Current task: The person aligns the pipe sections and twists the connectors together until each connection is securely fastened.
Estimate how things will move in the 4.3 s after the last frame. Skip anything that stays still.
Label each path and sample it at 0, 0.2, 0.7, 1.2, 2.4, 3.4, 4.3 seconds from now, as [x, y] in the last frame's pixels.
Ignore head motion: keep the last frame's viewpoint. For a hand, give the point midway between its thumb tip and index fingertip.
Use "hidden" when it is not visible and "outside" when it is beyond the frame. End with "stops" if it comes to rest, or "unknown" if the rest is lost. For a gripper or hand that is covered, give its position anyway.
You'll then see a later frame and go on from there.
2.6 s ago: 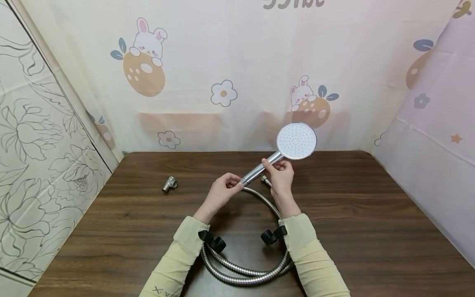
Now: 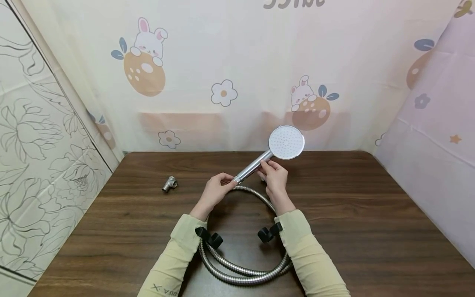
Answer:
chrome shower head with white face: [273, 153] [272, 152] [269, 152] [265, 155] [256, 162] [252, 165] [249, 165]
left hand: [243, 182] [242, 181] [241, 181] [238, 182] [231, 186] [228, 187] [226, 188]
right hand: [269, 161] [268, 161] [267, 161] [264, 163] [256, 171] [253, 173] [253, 175]

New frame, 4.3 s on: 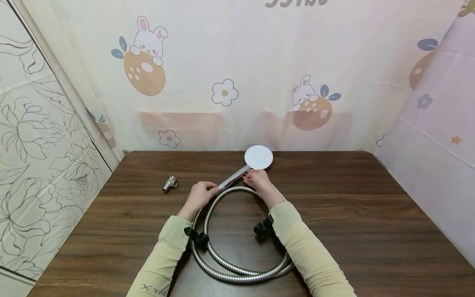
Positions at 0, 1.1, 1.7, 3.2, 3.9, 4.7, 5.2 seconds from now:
left hand: [226, 188] [223, 190] [214, 187] [188, 176] [180, 180] [180, 178] [183, 174]
right hand: [253, 174] [263, 170] [269, 168] [276, 175] stops

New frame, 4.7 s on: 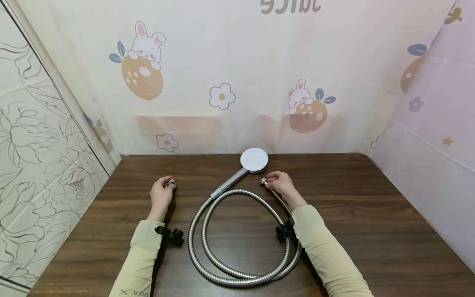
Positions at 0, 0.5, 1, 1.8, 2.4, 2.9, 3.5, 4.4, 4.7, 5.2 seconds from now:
small metal angle valve fitting: [171, 184] [175, 181] [180, 181] [186, 180] [192, 177] [197, 175] [202, 174] [213, 173] [217, 172] [221, 171]
left hand: [178, 181] [180, 177] [183, 174] [190, 175] [198, 172] [204, 170] [209, 169] [217, 167] [221, 166] [225, 164]
right hand: [274, 182] [273, 178] [273, 177] [268, 176] [266, 178] [264, 175] [261, 175] [253, 177] [251, 177] [247, 175]

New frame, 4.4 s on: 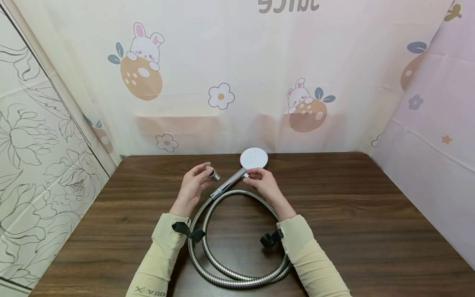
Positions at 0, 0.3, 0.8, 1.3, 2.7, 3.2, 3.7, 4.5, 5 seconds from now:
small metal angle valve fitting: [212, 173] [216, 172] [220, 172] [222, 172] [225, 169] stops
left hand: [217, 167] [220, 166] [225, 164] [225, 165] [228, 162] stops
right hand: [252, 177] [251, 177] [247, 175] [244, 176] [241, 174] stops

